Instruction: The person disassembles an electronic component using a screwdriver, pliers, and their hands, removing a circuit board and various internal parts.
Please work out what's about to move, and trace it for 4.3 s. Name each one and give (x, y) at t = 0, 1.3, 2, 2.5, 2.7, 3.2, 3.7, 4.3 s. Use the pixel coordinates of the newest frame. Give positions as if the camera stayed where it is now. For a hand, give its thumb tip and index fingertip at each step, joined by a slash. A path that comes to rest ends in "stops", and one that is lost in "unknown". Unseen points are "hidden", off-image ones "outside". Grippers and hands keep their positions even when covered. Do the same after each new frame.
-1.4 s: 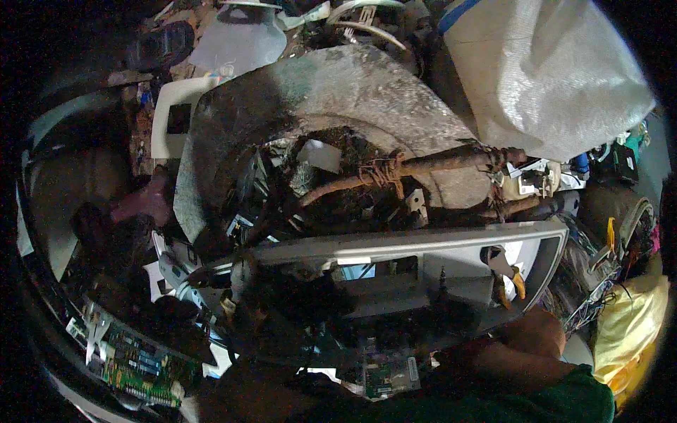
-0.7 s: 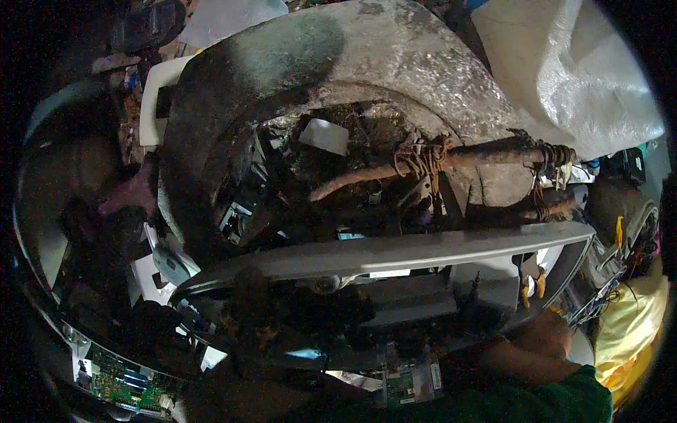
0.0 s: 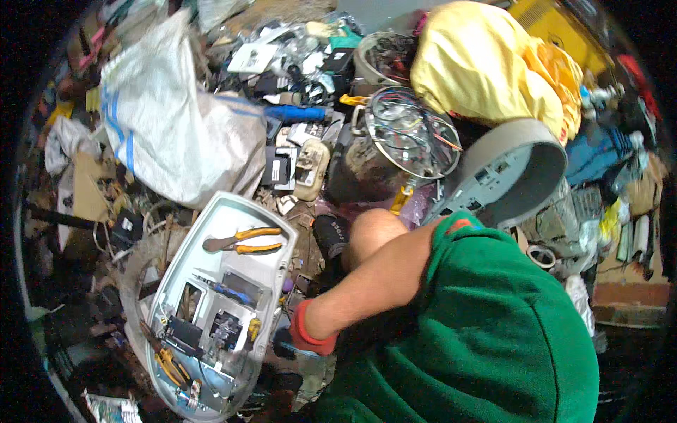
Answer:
coin acceptor module with green circuit board: (112, 409) (158, 404) (125, 404) (130, 409) (135, 422) (133, 418) (130, 413) (138, 418)
left hand: (195, 367)/(187, 356) (149, 417)/(140, 395) (124, 415)/(111, 395) (129, 422)/(114, 394) outside/(118, 412) outside/(118, 407) outside/(112, 400) outside/(120, 411)
right hand: (324, 347)/(317, 340) (243, 343)/(203, 313) unknown

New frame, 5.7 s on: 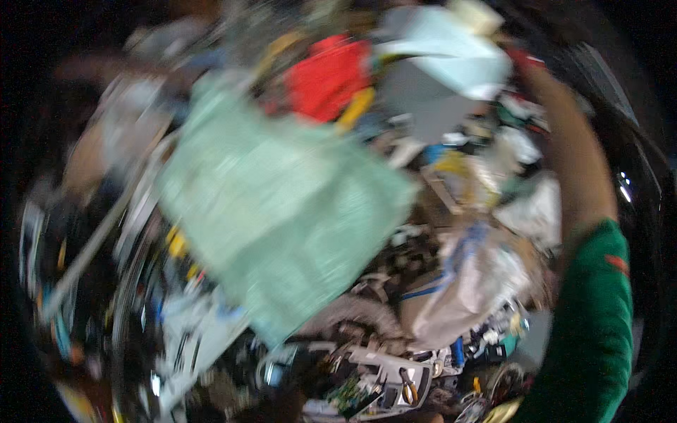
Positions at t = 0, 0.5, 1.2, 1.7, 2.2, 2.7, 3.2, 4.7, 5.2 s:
coin acceptor module with green circuit board: (347, 397) (349, 402) (337, 404) (330, 404) (327, 398) outside (323, 415) (294, 419) outside
yellow and black screwdriver: hidden hidden hidden hidden hidden hidden hidden (223, 220) (398, 414)
left hand: (307, 371)/(328, 363) (333, 382)/(352, 372) (316, 394)/(343, 384) (292, 410)/(315, 401) (288, 403)/(309, 396) outside/(325, 419) (305, 409)/(329, 406) (276, 417)/(299, 405) outside/(298, 415)

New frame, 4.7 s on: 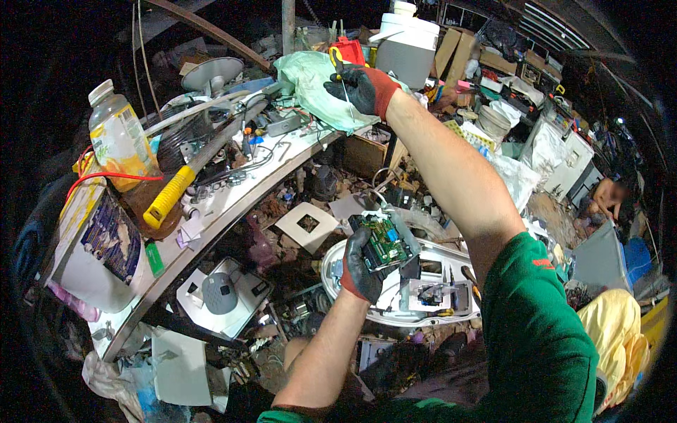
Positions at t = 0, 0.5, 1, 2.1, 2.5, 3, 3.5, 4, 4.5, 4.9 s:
coin acceptor module with green circuit board: (385, 240) (396, 242) (413, 255) (418, 266) (417, 268) (427, 269) (430, 270) (418, 270) (433, 267) (440, 271)
yellow and black screwdriver: (338, 68) (441, 98) (492, 272) (488, 284) (489, 284) (486, 285) (492, 285) (489, 286) (487, 288) (499, 281)
left hand: (367, 229)/(388, 219) (366, 241)/(388, 215) (400, 258)/(408, 230) (398, 250)/(419, 246) (397, 249)/(420, 247) (409, 252)/(428, 248) (433, 273)/(421, 247) (412, 255)/(420, 251) (432, 296)/(431, 247) (436, 294)/(445, 245)
right hand: (335, 80)/(335, 79) (437, 105)/(421, 97) (481, 277)/(475, 258) (496, 298)/(495, 277) (497, 298)/(494, 278) (494, 301)/(492, 281) (499, 300)/(498, 280) (498, 301)/(495, 283) (498, 302)/(495, 274) (500, 292)/(489, 277)

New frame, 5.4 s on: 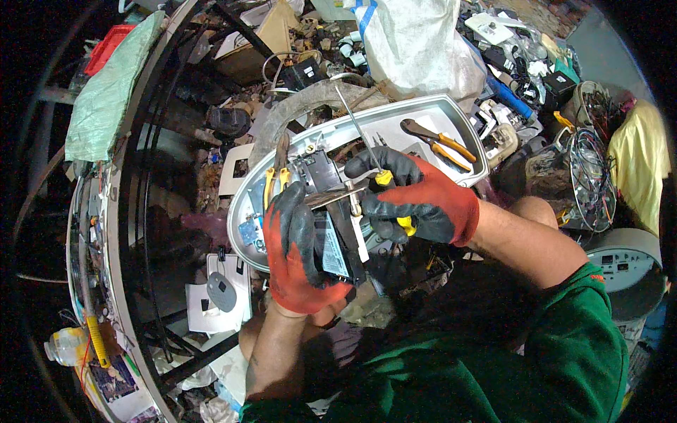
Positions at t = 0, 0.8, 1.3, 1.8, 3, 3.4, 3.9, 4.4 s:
coin acceptor module with green circuit board: (338, 233) (347, 221) (342, 219) (331, 212) (344, 241) (354, 243) (360, 248) (359, 247)
yellow and black screwdriver: (384, 178) (391, 170) (390, 173) (398, 186) (400, 163) (409, 169) stops
left hand: (355, 272)/(305, 216) (363, 266)/(313, 210) (357, 263)/(313, 210) (350, 254)/(307, 196) (320, 239)/(336, 189) (330, 233)/(346, 189) (332, 238)/(345, 198) (336, 236)/(349, 192)
right hand: (374, 206)/(351, 177) (379, 194)/(362, 168) (381, 211)/(358, 169) (378, 225)/(365, 178) (386, 183)/(362, 169) (403, 192)/(376, 189) (414, 191)/(385, 186) (405, 190)/(381, 184)

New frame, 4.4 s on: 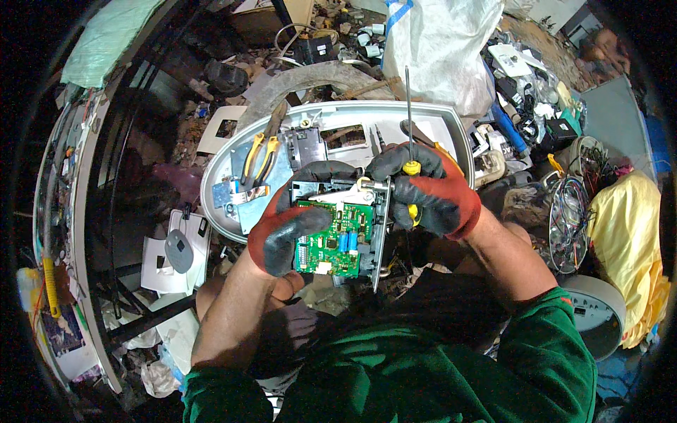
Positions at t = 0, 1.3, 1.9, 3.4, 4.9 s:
coin acceptor module with green circuit board: (341, 232) (328, 232) (337, 236) (325, 187) (335, 202)
yellow and black screwdriver: (411, 168) (401, 183) (409, 183) (406, 167) (406, 172)
left hand: (321, 215)/(341, 174) (298, 204)/(324, 154) (322, 195)/(331, 155) (313, 244)/(316, 242) (322, 237)/(311, 202)
right hand: (401, 185)/(377, 174) (392, 211)/(367, 185) (401, 205)/(383, 185) (388, 179)/(372, 169) (388, 187)/(370, 178)

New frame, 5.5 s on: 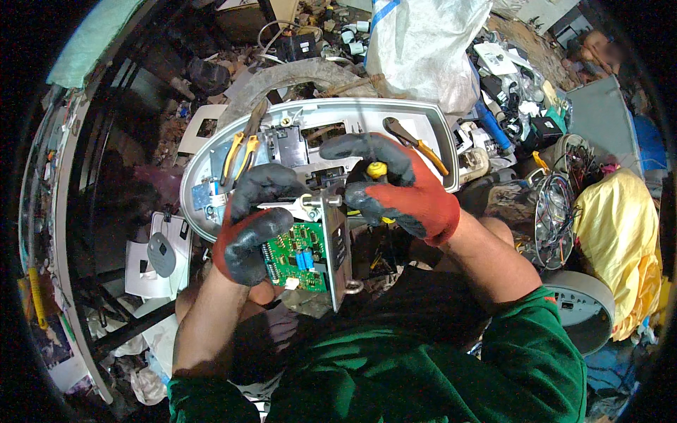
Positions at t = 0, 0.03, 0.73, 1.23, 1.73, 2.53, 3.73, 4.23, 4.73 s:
coin acceptor module with green circuit board: (308, 249) (310, 249) (332, 223) (310, 191) (306, 171) (312, 169) (324, 168) stops
yellow and black screwdriver: (377, 169) (373, 171) (368, 172) (376, 176) (389, 195) (387, 211) (374, 228) stops
left hand: (283, 220)/(289, 176) (283, 217)/(294, 174) (291, 203)/(287, 173) (291, 224)/(273, 186) (292, 238)/(282, 201) (285, 242)/(275, 203) (278, 239)/(258, 197) (270, 248)/(254, 202) (277, 244)/(259, 201)
right hand: (356, 187)/(335, 159) (354, 189)/(332, 162) (346, 187)/(337, 172) (352, 206)/(343, 171) (361, 220)/(360, 186) (358, 230)/(359, 194) (353, 233)/(350, 206) (352, 239)/(348, 209) (350, 239)/(347, 206)

